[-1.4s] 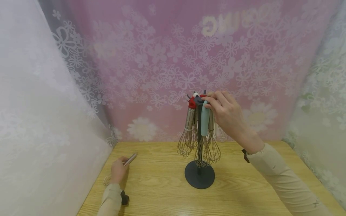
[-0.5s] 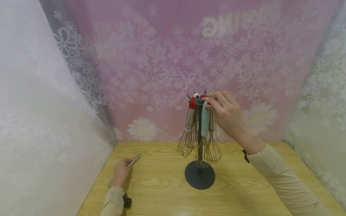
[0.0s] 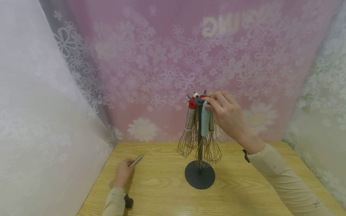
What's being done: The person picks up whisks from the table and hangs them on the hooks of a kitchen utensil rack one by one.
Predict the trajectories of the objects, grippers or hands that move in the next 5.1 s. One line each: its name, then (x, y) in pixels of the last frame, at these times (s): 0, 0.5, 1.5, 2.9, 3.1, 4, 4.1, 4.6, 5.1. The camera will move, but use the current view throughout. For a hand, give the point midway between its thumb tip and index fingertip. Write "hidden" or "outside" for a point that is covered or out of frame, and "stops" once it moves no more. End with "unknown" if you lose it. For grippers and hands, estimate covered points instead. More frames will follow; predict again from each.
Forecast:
small steel-handled whisk: (132, 165) (134, 165) (137, 167) (141, 169) (142, 169) (143, 171) (143, 171) (145, 170) (148, 170)
left hand: (138, 163) (140, 163) (144, 165) (149, 166) (149, 166) (150, 169) (150, 169) (153, 168) (155, 167)

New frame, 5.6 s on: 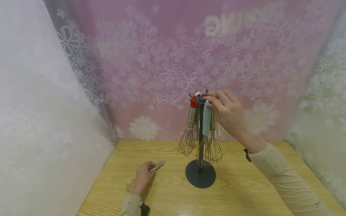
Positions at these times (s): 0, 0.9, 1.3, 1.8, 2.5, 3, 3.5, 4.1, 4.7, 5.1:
small steel-handled whisk: (152, 170) (156, 173) (157, 173) (158, 171) (160, 166) (163, 161) (166, 159) (170, 155) (175, 149) (178, 147)
left hand: (159, 168) (163, 171) (164, 171) (166, 167) (168, 161) (169, 158) (171, 155) (175, 151) (180, 146) (183, 143)

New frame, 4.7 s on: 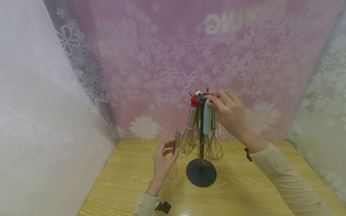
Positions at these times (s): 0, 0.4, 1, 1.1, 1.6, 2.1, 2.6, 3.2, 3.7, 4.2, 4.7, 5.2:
small steel-handled whisk: (176, 148) (179, 146) (184, 143) (185, 142) (188, 137) (192, 133) (193, 131) (193, 129) (193, 125) (195, 123) (196, 124) (198, 125)
left hand: (181, 145) (184, 142) (188, 139) (189, 138) (192, 135) (196, 130) (197, 129) (198, 126) (198, 122) (199, 120) (200, 122) (203, 122)

